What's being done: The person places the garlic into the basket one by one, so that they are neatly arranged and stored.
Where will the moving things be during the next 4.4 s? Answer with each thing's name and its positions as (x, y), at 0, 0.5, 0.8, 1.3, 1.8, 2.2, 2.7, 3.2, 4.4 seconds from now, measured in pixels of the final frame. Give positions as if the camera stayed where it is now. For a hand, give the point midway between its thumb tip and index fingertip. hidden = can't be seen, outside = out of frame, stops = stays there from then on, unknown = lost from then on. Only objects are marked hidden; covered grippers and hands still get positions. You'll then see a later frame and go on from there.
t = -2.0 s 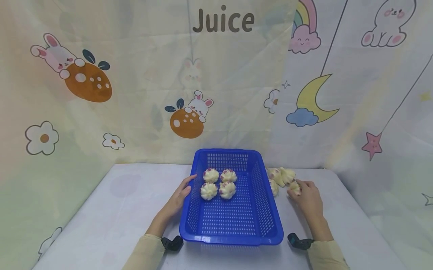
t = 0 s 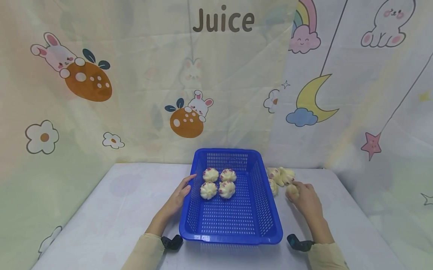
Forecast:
white garlic bulb with purple spots: (292, 192) (293, 191) (294, 192) (294, 194) (294, 194) (294, 195) (294, 193) (294, 190) (291, 182)
right hand: (295, 190) (297, 189) (298, 191) (299, 192) (300, 193) (300, 193) (299, 192) (300, 189) (296, 181)

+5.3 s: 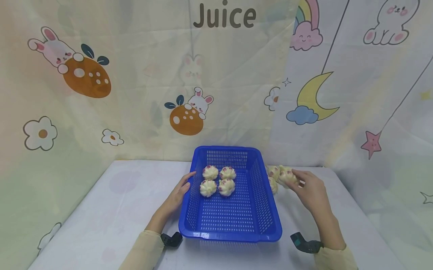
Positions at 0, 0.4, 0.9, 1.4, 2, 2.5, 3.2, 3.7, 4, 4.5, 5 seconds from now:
white garlic bulb with purple spots: (288, 178) (285, 176) (281, 176) (277, 176) (274, 177) (270, 179) (260, 182) (249, 188) (244, 192) (234, 199) (229, 203)
right hand: (293, 178) (291, 178) (287, 178) (284, 178) (279, 179) (275, 179) (265, 183) (254, 190) (248, 194) (238, 200) (232, 204)

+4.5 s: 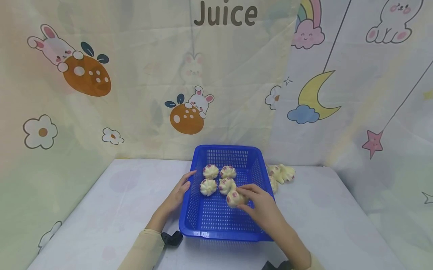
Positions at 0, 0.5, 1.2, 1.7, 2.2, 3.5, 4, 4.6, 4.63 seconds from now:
white garlic bulb with purple spots: (235, 198) (229, 202) (224, 211) (224, 211) (217, 199) (211, 204) stops
right hand: (239, 200) (232, 204) (228, 213) (227, 212) (218, 198) (211, 205) (211, 204) (222, 191) (224, 189)

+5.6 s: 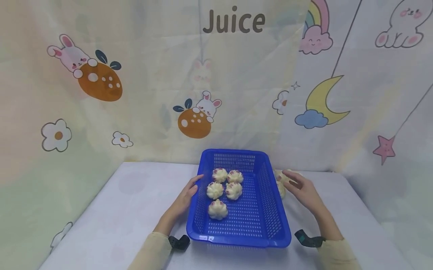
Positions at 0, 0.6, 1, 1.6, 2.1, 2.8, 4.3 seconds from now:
white garlic bulb with purple spots: (281, 190) (281, 190) (282, 190) (283, 194) (285, 196) (288, 199) (289, 200)
right hand: (286, 179) (280, 188) (280, 190) (284, 192) (287, 194) (292, 198) (290, 200)

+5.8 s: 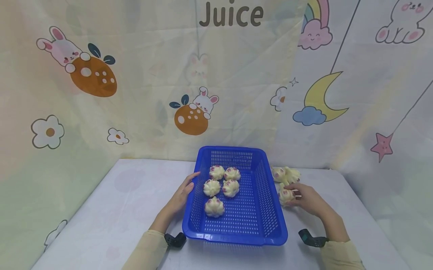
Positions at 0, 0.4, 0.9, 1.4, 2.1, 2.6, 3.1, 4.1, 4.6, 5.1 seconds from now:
white garlic bulb with purple spots: (286, 196) (287, 193) (288, 189) (288, 187) (286, 184) (283, 182) (276, 184) (255, 193) (250, 196) (245, 200)
right hand: (288, 198) (290, 195) (292, 191) (292, 189) (291, 186) (288, 185) (281, 186) (259, 195) (253, 199) (249, 204)

